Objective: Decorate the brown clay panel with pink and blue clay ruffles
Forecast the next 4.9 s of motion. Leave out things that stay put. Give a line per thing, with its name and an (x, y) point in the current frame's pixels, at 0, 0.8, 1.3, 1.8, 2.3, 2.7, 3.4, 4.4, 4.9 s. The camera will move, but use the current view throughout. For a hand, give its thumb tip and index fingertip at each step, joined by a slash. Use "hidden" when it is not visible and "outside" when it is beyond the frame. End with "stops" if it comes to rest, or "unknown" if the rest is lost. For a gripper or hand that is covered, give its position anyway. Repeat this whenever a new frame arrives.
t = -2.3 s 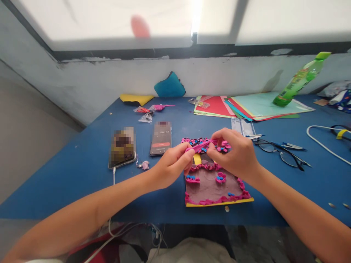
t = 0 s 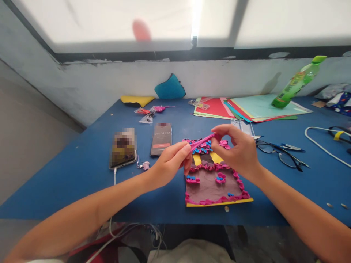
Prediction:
pink clay piece: (201, 142) (197, 154) (201, 149) (195, 151) (198, 153) (202, 144) (195, 152) (196, 150) (195, 154)
left hand: (193, 146)/(187, 162) (199, 154)/(197, 168) (197, 151)/(192, 168) (194, 152)/(194, 163) (202, 154)/(191, 168) (198, 148)/(189, 165) (201, 155)/(196, 165) (202, 156)/(195, 161) (198, 156)/(197, 169)
right hand: (214, 137)/(212, 135) (199, 158)/(196, 155) (212, 145)/(207, 146) (204, 153)/(201, 145) (202, 154)/(198, 155) (214, 140)/(210, 137) (202, 153)/(197, 154) (207, 149)/(205, 150) (199, 156)/(196, 154)

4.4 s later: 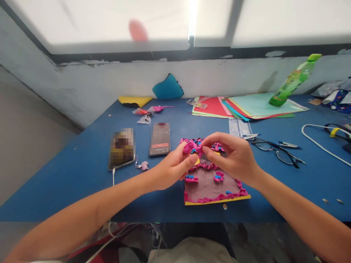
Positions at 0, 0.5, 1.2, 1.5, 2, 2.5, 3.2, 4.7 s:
pink clay piece: (193, 149) (193, 152) (200, 143) (193, 152) (195, 158) (198, 149) (194, 151) (192, 153)
left hand: (199, 154)/(192, 160) (195, 155)/(194, 167) (194, 151)/(185, 166) (201, 158)/(195, 163) (198, 161)/(193, 174) (194, 154)/(186, 167) (198, 153)/(190, 171) (195, 155)/(196, 156)
right hand: (205, 148)/(202, 148) (197, 155)/(193, 153) (213, 137)/(208, 134) (203, 151)/(199, 150) (202, 157)/(201, 160) (210, 146)/(210, 149) (196, 161)/(195, 160) (196, 157)/(195, 147)

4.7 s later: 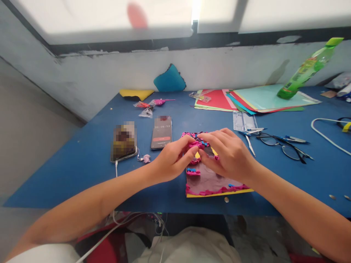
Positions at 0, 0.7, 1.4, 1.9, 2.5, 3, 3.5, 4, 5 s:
pink clay piece: (194, 146) (200, 145) (194, 144) (196, 145) (200, 138) (195, 141) (198, 144) (194, 141) (195, 140)
decorated brown clay panel: (213, 165) (213, 165) (213, 165) (213, 165) (213, 165) (213, 165) (201, 151) (210, 129) (215, 155)
left hand: (197, 148)/(198, 150) (198, 151)/(194, 158) (202, 149)/(194, 151) (201, 148)/(195, 156) (202, 146)/(196, 149) (198, 144)/(196, 144) (197, 146)/(195, 154) (193, 140)/(190, 148) (196, 141)/(192, 149)
right hand: (199, 151)/(197, 141) (210, 139)/(209, 142) (201, 145)/(199, 137) (200, 148)/(200, 148) (210, 132)/(213, 137) (198, 147)/(199, 147) (199, 149)/(199, 147) (199, 141)/(209, 142) (202, 142)/(205, 148)

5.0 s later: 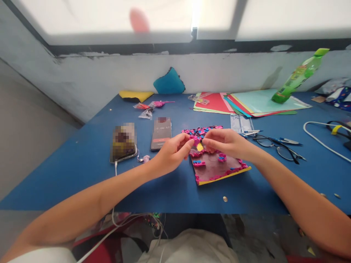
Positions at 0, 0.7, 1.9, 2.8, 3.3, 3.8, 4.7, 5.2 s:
pink clay piece: (195, 140) (198, 148) (191, 141) (194, 143) (197, 138) (193, 143) (196, 145) (199, 141)
left hand: (196, 141)/(192, 149) (197, 150)/(194, 156) (194, 142)/(191, 149) (197, 147)/(192, 156) (193, 140)/(192, 149) (199, 142)/(195, 153) (205, 150)/(199, 152) (203, 146)/(197, 149)
right hand: (202, 142)/(204, 148) (198, 152)/(199, 153) (201, 166)/(222, 170) (197, 147)/(198, 150) (204, 136)/(206, 141) (198, 146)/(198, 140) (197, 145)/(197, 147) (202, 136)/(203, 138)

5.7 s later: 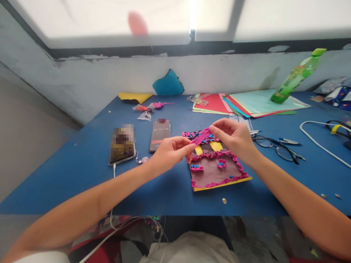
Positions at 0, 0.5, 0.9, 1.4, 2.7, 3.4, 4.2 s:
pink clay piece: (201, 137) (202, 136) (197, 143) (197, 142) (194, 145) (197, 142) (193, 153)
left hand: (198, 146)/(194, 150) (198, 144)/(193, 152) (201, 149)/(199, 147) (200, 146)/(199, 148) (204, 148)/(203, 153) (195, 142)/(195, 156) (199, 140)/(197, 160)
right hand: (208, 128)/(211, 131) (210, 126)/(213, 131) (200, 138)/(202, 141) (200, 139)/(201, 141) (196, 144)/(195, 140) (199, 138)/(200, 144) (195, 149)/(189, 144)

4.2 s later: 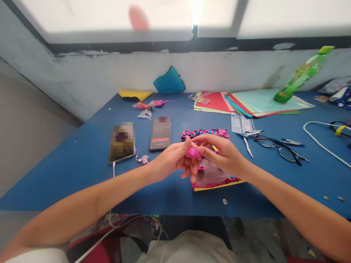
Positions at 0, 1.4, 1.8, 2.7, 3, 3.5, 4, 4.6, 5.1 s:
pink clay piece: (194, 153) (198, 145) (202, 151) (210, 137) (211, 138) (197, 150) (197, 148) (196, 142) (200, 134)
left hand: (201, 139)/(198, 160) (197, 140)/(195, 153) (199, 146)/(197, 167) (203, 171)/(191, 183) (203, 163)/(195, 179) (202, 144)/(199, 157) (201, 147)/(199, 147) (199, 142)/(196, 146) (194, 140)/(196, 139)
right hand: (196, 148)/(190, 143) (200, 147)/(192, 140) (208, 146)/(199, 153) (207, 135)/(204, 143) (210, 136)/(219, 152) (201, 150)/(185, 138) (198, 152)/(194, 139) (200, 142)/(201, 143) (210, 129)/(210, 131)

